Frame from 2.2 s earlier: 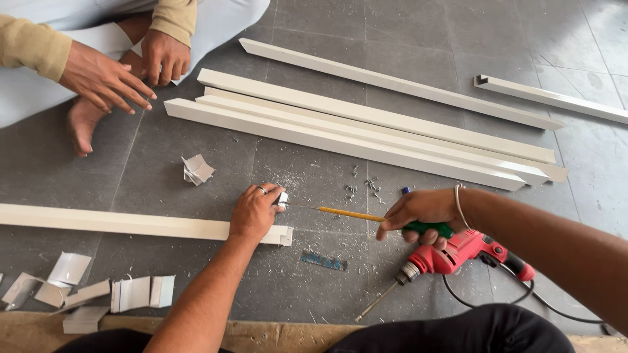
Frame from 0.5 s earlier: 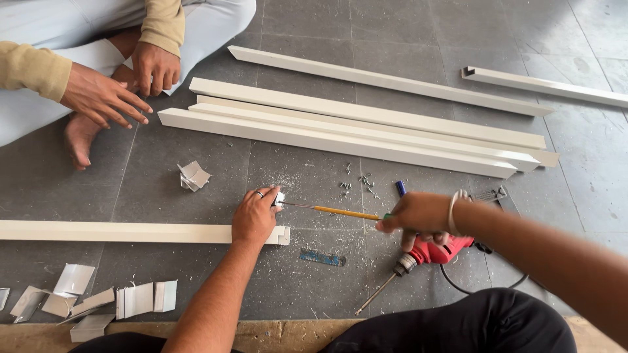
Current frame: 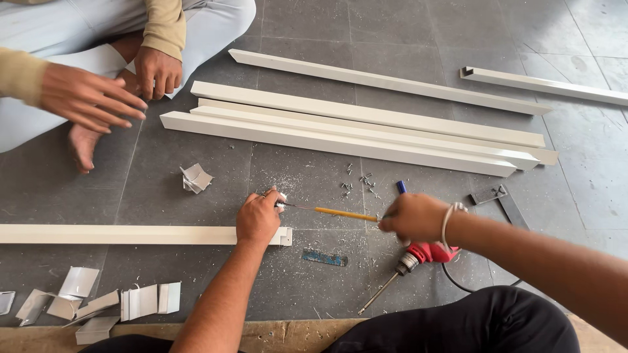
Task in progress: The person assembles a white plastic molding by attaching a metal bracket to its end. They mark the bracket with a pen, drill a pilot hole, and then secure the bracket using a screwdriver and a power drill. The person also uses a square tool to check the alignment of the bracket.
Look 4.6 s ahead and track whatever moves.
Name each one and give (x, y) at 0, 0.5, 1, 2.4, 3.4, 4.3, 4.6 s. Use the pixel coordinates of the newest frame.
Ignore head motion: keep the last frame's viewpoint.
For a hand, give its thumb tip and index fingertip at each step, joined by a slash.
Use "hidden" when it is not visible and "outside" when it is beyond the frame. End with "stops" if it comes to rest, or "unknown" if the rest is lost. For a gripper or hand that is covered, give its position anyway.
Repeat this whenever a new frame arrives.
right hand: (385, 228)/(390, 223) (390, 219)/(383, 196) (388, 217)/(387, 192) (393, 218)/(384, 201) (401, 220)/(382, 207) (388, 235)/(390, 225) (385, 232)/(391, 222)

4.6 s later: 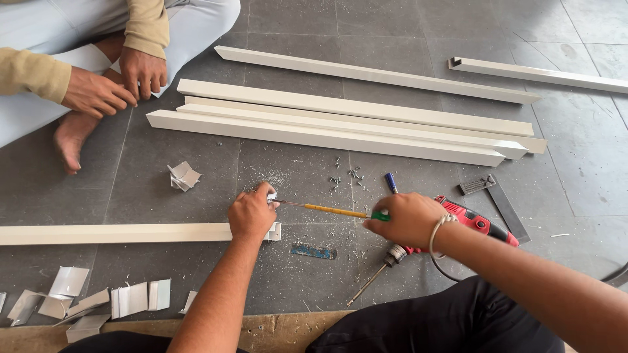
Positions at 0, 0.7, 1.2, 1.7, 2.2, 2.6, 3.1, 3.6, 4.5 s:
screwdriver with green handle and yellow shaft: (351, 213) (367, 188) (355, 169) stops
small metal angle bracket: (272, 199) (274, 196) (316, 210) (323, 217) (326, 217) (325, 214) (327, 215) (325, 215) (251, 188)
left hand: (277, 202)/(269, 193) (275, 198)/(269, 193) (324, 222)/(312, 205) (331, 231)/(317, 211) (328, 226)/(320, 226) (329, 223)/(321, 225) (328, 224)/(321, 228) (330, 225)/(324, 226) (276, 211)/(263, 208)
right hand: (369, 224)/(376, 214) (408, 201)/(406, 193) (326, 218)/(327, 208) (331, 221)/(329, 218) (332, 218)/(337, 217) (334, 215)/(337, 212) (336, 215)/(337, 213) (338, 216)/(338, 213) (348, 229)/(347, 223)

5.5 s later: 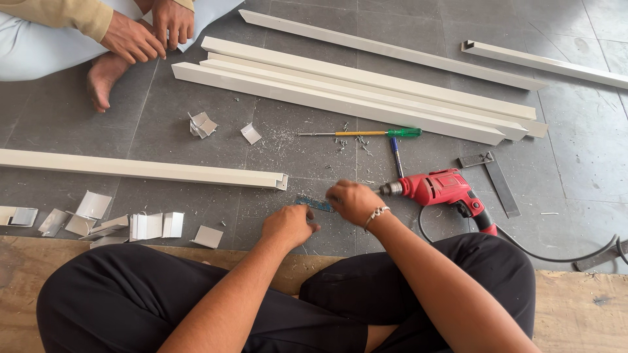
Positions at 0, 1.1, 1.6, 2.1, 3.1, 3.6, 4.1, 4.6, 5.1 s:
small metal angle bracket: (251, 133) (251, 133) (251, 133) (251, 133) (247, 134) (261, 156) (305, 170) (315, 186) (332, 194)
left hand: (319, 230)/(309, 219) (330, 193)/(333, 196) (329, 197)/(330, 195) (331, 201)/(330, 200) (259, 160)/(240, 134) (270, 147)/(272, 144) (299, 171)/(295, 176) (315, 192)/(309, 182) (280, 180)/(271, 165)
right hand: (330, 203)/(329, 199) (363, 178)/(365, 164) (342, 200)/(338, 196) (342, 201)/(338, 197) (243, 122)/(243, 118) (297, 153)/(302, 155) (309, 170)/(307, 160) (312, 198)/(320, 181) (330, 190)/(330, 183)

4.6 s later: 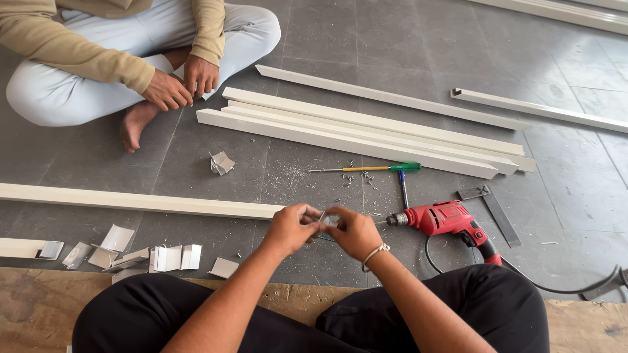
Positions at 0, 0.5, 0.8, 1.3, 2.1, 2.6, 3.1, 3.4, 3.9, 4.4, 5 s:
small metal angle bracket: (328, 220) (343, 226) (346, 214) (341, 219) (337, 237) (347, 217) (343, 212) (339, 217) (336, 224) (321, 243) hidden
long white molding with a drilled end: (152, 203) (163, 205) (174, 227) (173, 225) (174, 225) (184, 225) (182, 218) (184, 222) (186, 230) (178, 241) (179, 241)
left hand: (329, 224)/(322, 215) (294, 214)/(285, 200) (312, 222)/(294, 224) (313, 212)/(292, 225) (312, 209)/(288, 223) (325, 234)/(306, 216) (321, 225)/(302, 213) (323, 228)/(307, 214) (328, 235)/(317, 222) (314, 249)/(308, 239) (319, 248)/(314, 238)
right hand: (325, 231)/(332, 215) (341, 223)/(339, 216) (345, 218)/(344, 208) (339, 221)/(343, 219) (335, 236)/(342, 231) (345, 221)/(352, 222) (344, 225)/(344, 226) (338, 230)/(344, 217) (337, 236)/(334, 213) (322, 256)/(317, 235) (324, 255)/(317, 235)

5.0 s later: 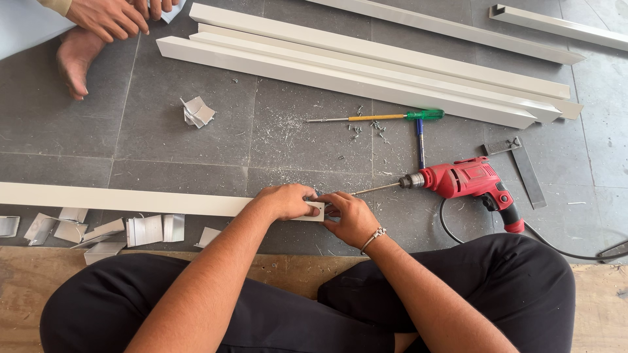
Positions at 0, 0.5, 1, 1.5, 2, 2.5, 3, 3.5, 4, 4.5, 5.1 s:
red corded power drill: (465, 178) (465, 178) (465, 178) (465, 178) (455, 178) (539, 76) (494, 154) (447, 175) (439, 177) (442, 174) (403, 188)
right hand: (326, 222)/(318, 199) (326, 224)/(318, 200) (324, 224)/(317, 200) (468, 146)/(485, 165) (461, 141)/(466, 173) (578, 116)/(526, 92) (542, 189)/(504, 141) (483, 210)/(435, 154) (471, 212)/(428, 155) (471, 209)/(435, 155) (451, 221)/(397, 161)

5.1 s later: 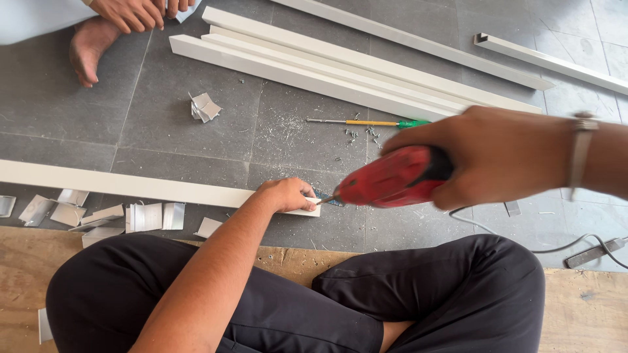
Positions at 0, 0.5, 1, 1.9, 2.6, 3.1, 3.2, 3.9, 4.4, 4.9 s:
screwdriver with green handle and yellow shaft: (371, 123) (371, 123) (371, 123) (371, 123) (371, 123) (371, 123) (371, 123) (384, 120) (372, 117) (346, 117)
small metal angle bracket: hidden hidden hidden hidden hidden (322, 196) (322, 194) (323, 178) (326, 192) (322, 196)
long white molding with a drilled end: (160, 190) (161, 189) (164, 190) (164, 188) (168, 188) (175, 180) (175, 174) (164, 160) (158, 169) (158, 169)
red corded power drill: (402, 176) (371, 173) (370, 181) (374, 196) (500, 171) (483, 214) (471, 212) stops
left hand: (315, 211)/(314, 200) (315, 210)/(315, 199) (315, 209)/(313, 197) (315, 210)/(308, 187) (313, 224)/(314, 198) (318, 194)/(308, 195) (319, 189)/(313, 190) (313, 195)/(310, 173) (312, 203)/(314, 183) (308, 209)/(305, 189)
right hand: (443, 204)/(397, 155) (397, 204)/(373, 156) (394, 215)/(351, 163) (411, 213)/(354, 177) (500, 170)/(492, 174) (485, 200)/(499, 202) (459, 175)/(464, 170) (406, 117)/(400, 116) (396, 90)/(376, 92) (357, 105)/(347, 105)

